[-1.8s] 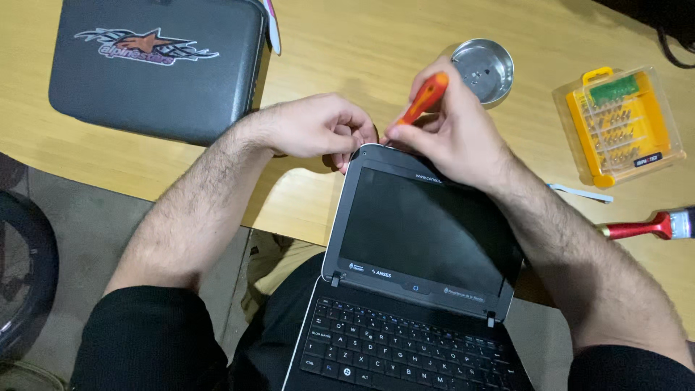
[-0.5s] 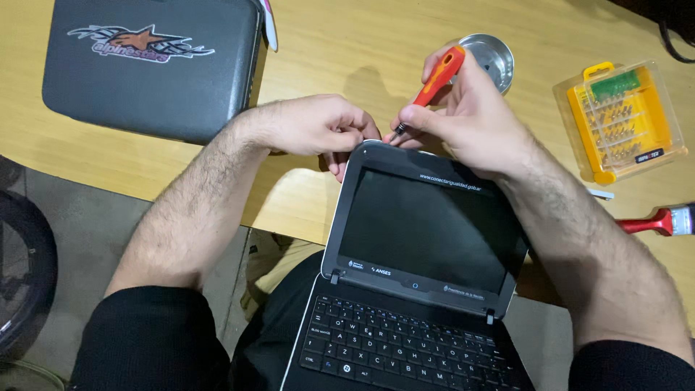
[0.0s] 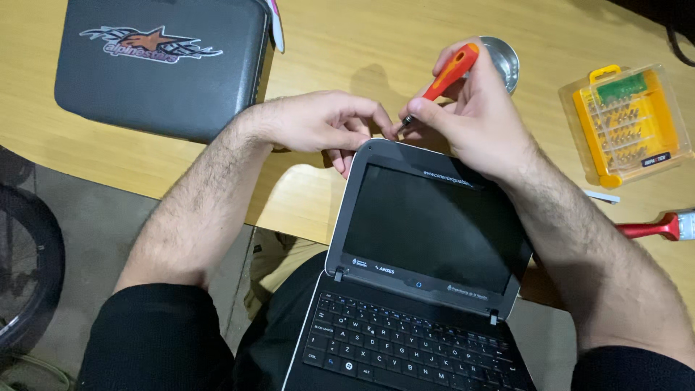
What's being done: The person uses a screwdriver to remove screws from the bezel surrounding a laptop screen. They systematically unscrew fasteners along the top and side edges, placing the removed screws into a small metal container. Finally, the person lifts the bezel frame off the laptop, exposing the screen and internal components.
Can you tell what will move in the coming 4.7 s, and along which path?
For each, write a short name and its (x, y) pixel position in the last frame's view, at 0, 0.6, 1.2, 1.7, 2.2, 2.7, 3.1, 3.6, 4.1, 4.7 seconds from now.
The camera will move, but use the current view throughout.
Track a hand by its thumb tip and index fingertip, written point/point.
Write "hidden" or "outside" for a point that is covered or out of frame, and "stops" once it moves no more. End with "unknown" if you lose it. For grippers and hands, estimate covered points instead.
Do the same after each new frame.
red and orange screwdriver: (441, 84) (428, 99) (315, 154) (308, 152) (308, 157) (324, 167) (325, 184) (324, 185) (318, 204) (315, 208)
left hand: (370, 140)/(392, 141) (365, 150)/(378, 145) (351, 139)/(374, 138) (359, 135)/(367, 140) (354, 147)/(367, 140) (359, 153)/(376, 144) (361, 143)/(378, 144) (369, 151)/(375, 149) stops
right hand: (411, 106)/(435, 75) (400, 118)/(423, 85) (321, 177)/(293, 121) (316, 173)/(281, 128) (317, 180)/(294, 138) (326, 188)/(313, 148) (326, 195)/(312, 171) (324, 203)/(311, 170) (316, 217)/(309, 198) (314, 227)/(303, 199)

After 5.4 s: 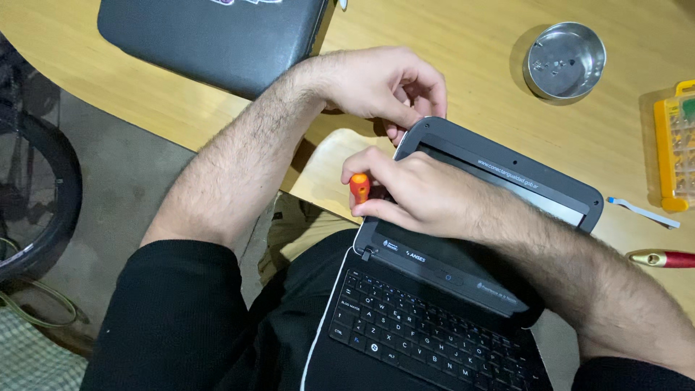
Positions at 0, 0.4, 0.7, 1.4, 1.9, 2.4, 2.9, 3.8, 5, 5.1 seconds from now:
red and orange screwdriver: (361, 190) (359, 190) (350, 211) outside outside (683, 276) (690, 271) (679, 259) (676, 271) (667, 277)
black laptop screen bezel: (478, 219) (478, 219) (478, 219) (476, 215) (460, 210) (459, 211) (460, 211) (453, 212) stops
left hand: (422, 133)/(435, 127) (418, 129)/(435, 128) (424, 132)/(435, 129) (497, 151)/(499, 128) (534, 197)/(541, 150) (529, 195)/(566, 169) (530, 192)/(570, 167) (526, 190)/(556, 167) (523, 189)/(548, 167) (525, 190)/(550, 167)
right hand: (354, 209)/(350, 179) (354, 209)/(347, 179) (348, 225)/(335, 204) outside outside (665, 250)/outside (676, 246)/outside (663, 239)/outside (650, 247)/outside (644, 253)/(687, 266)

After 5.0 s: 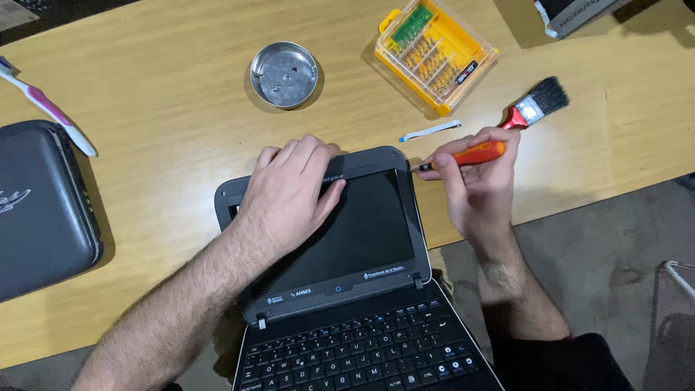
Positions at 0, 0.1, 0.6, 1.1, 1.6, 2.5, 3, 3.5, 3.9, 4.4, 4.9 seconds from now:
red and orange screwdriver: (467, 156) (467, 164) (463, 189) (468, 191) (451, 203) (477, 223) (472, 238) (483, 242) (482, 248) (466, 261) (478, 255)
right hand: (439, 154)/(470, 139) (440, 161)/(470, 147) (430, 187)/(462, 172) (439, 186)/(468, 177) (418, 201)/(449, 187) (440, 221)/(473, 208) (438, 239)/(468, 225) (449, 243)/(479, 232) (446, 251)/(475, 241) (429, 260)/(442, 257) (444, 261)/(472, 248)

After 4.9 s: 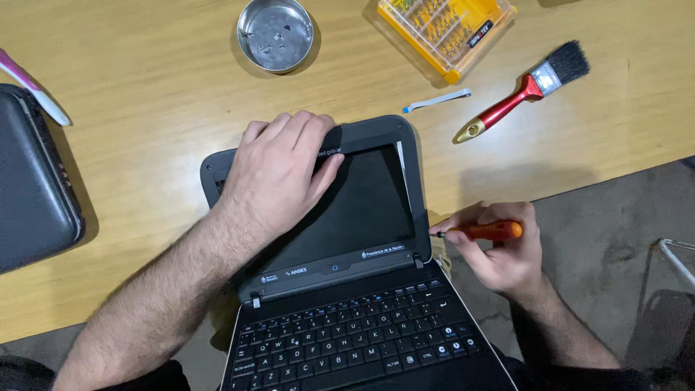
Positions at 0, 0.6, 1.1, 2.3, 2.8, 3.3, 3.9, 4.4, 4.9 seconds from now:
red and orange screwdriver: (482, 231) (483, 234) (410, 207) (274, 232) (262, 231) (277, 231) (303, 221) (337, 210) (362, 211)
black laptop screen bezel: (320, 204) (321, 203) (327, 207) (294, 217) (292, 218) (290, 219) (298, 216) (309, 212) (314, 213)
left hand: (334, 158)/(330, 127) (334, 158)/(330, 126) (311, 163)/(303, 133) (242, 172)/(249, 150) (234, 159)/(246, 143) (237, 166)/(249, 148) (240, 163)/(256, 153) (258, 168)/(265, 157) (258, 174)/(261, 159)
right hand: (446, 237)/(476, 224) (458, 239)/(490, 225) (396, 230)/(402, 191) (268, 258)/(265, 225) (252, 265)/(253, 213) (269, 246)/(280, 236) (300, 249)/(316, 226) (332, 236)/(349, 224) (361, 243)/(382, 229)

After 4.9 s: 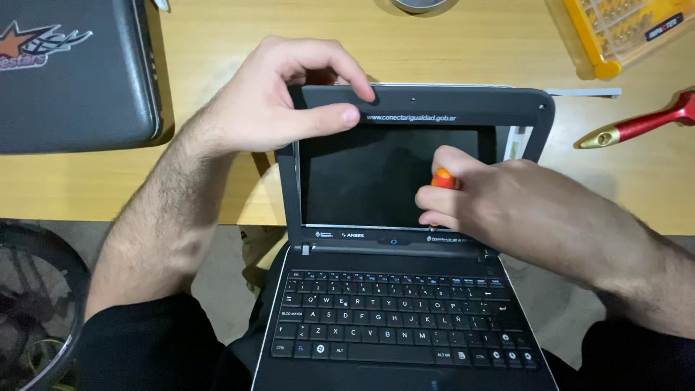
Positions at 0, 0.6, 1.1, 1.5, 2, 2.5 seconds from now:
red and orange screwdriver: (442, 187) (569, 180) (602, 159) (601, 104) (571, 2) hidden
black laptop screen bezel: (404, 176) (414, 173) (454, 93) outside outside outside
left hand: (360, 113)/(366, 96) (355, 91)/(359, 78) (296, 180)/(311, 138) (270, 104)/(267, 50) (278, 35)/outside (291, 4)/outside
right hand: (429, 219)/(457, 213) (537, 200)/(531, 186) (581, 161)/(562, 153) (533, 142)/outside (506, 52)/outside (507, 17)/outside

